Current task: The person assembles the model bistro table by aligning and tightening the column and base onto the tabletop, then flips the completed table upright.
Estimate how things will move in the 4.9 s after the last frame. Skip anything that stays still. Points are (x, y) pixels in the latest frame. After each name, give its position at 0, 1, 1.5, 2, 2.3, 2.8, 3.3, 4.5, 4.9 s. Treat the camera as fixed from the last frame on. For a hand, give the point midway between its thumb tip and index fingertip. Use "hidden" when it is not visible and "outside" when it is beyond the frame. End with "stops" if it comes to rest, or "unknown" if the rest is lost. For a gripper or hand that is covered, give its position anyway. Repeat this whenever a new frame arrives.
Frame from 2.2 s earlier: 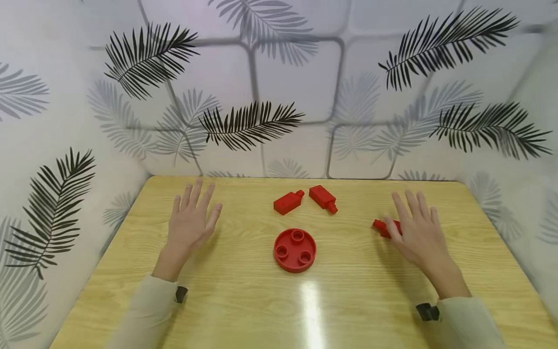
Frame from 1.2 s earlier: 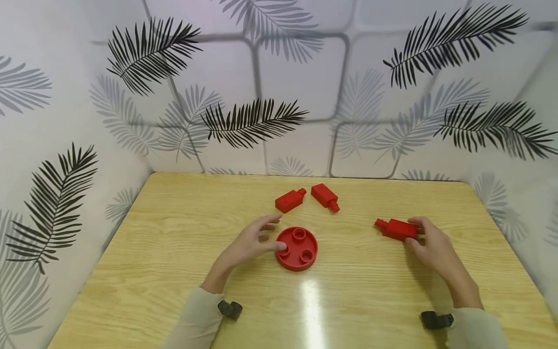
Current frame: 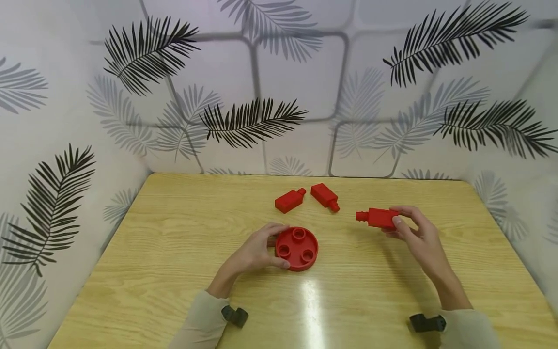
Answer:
red block leg with threaded tip: (379, 218) (336, 233) (327, 241) (322, 243) (321, 244) (318, 243) (316, 247) (309, 247) (305, 250)
right hand: (384, 211) (342, 226) (333, 233) (328, 235) (325, 235) (320, 234) (318, 239) (305, 241) (307, 240)

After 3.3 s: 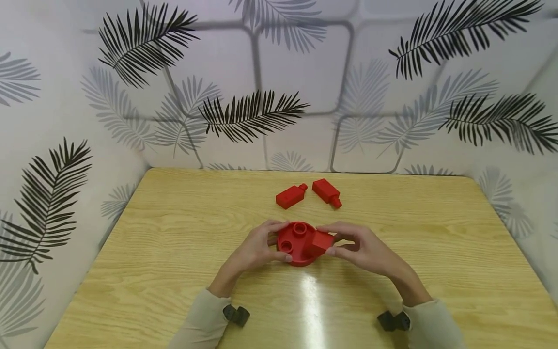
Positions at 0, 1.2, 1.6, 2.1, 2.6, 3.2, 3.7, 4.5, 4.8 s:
red block leg with threaded tip: (318, 244) (311, 245) (307, 247) (306, 242) (308, 237) (312, 238) (315, 239) (317, 244) (317, 245)
right hand: (320, 236) (307, 238) (309, 237) (310, 233) (307, 229) (318, 229) (318, 229) (314, 237) (317, 237)

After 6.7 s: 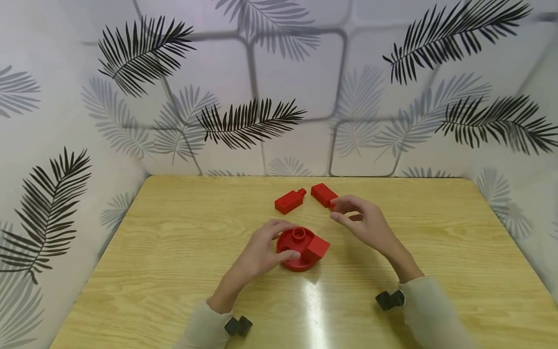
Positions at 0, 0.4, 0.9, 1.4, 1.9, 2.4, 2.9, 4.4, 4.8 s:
red round tabletop with three sockets: (297, 249) (297, 248) (298, 249) (296, 242) (301, 237) stops
red block leg with threaded tip: (316, 250) (317, 248) (317, 248) (309, 248) (294, 242) (292, 240) (286, 235) stops
red block leg with threaded tip: (324, 196) (324, 196) (324, 194) (327, 194) (339, 195) (344, 201) (339, 213) (321, 231) (321, 230)
left hand: (299, 236) (319, 240) (320, 240) (311, 239) (295, 236) (301, 237) (290, 228) (286, 225) (286, 225)
right hand: (328, 208) (328, 190) (322, 192) (328, 188) (336, 187) (340, 195) (333, 198) (318, 225) (319, 224)

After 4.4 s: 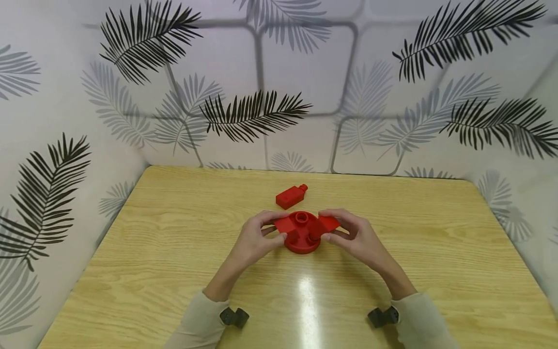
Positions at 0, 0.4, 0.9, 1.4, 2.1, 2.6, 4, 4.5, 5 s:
red block leg with threaded tip: (323, 228) (324, 226) (323, 231) (322, 232) (317, 231) (312, 232) (312, 226) stops
right hand: (320, 222) (321, 220) (322, 225) (323, 226) (316, 223) (312, 226) (301, 218) (304, 215) (307, 213)

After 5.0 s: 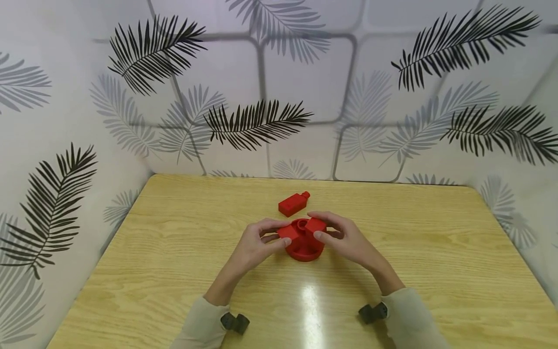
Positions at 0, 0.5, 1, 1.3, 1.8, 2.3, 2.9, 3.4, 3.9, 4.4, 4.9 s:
right hand: (310, 220) (317, 220) (320, 221) (324, 223) (327, 229) (321, 230) (323, 231) (323, 230) (323, 231) (323, 229) (323, 225)

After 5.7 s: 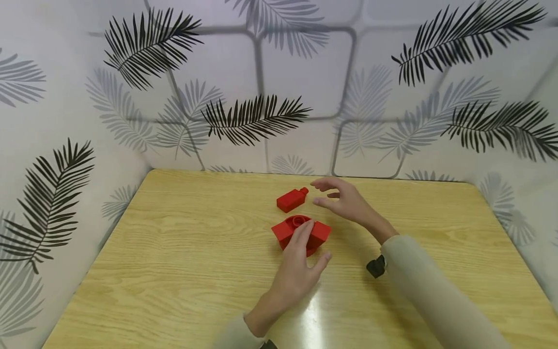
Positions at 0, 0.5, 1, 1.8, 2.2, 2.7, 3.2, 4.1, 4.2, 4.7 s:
red block leg with threaded tip: (283, 233) (283, 231) (283, 231) (285, 222) (287, 216) (290, 213) (293, 211) (305, 212) stops
red block leg with threaded tip: (318, 235) (319, 236) (319, 236) (316, 240) (308, 240) (303, 241) (296, 239) (289, 234) stops
red block leg with threaded tip: (291, 200) (291, 200) (289, 201) (316, 194) (325, 197) (335, 209) (344, 216) (340, 219) (338, 221) (331, 226)
left hand: (321, 231) (320, 229) (319, 229) (314, 233) (307, 233) (311, 236) (304, 234) (292, 226) stops
right hand: (311, 191) (301, 192) (295, 198) (319, 193) (327, 190) (336, 203) (343, 201) (347, 211) (346, 212) (340, 215)

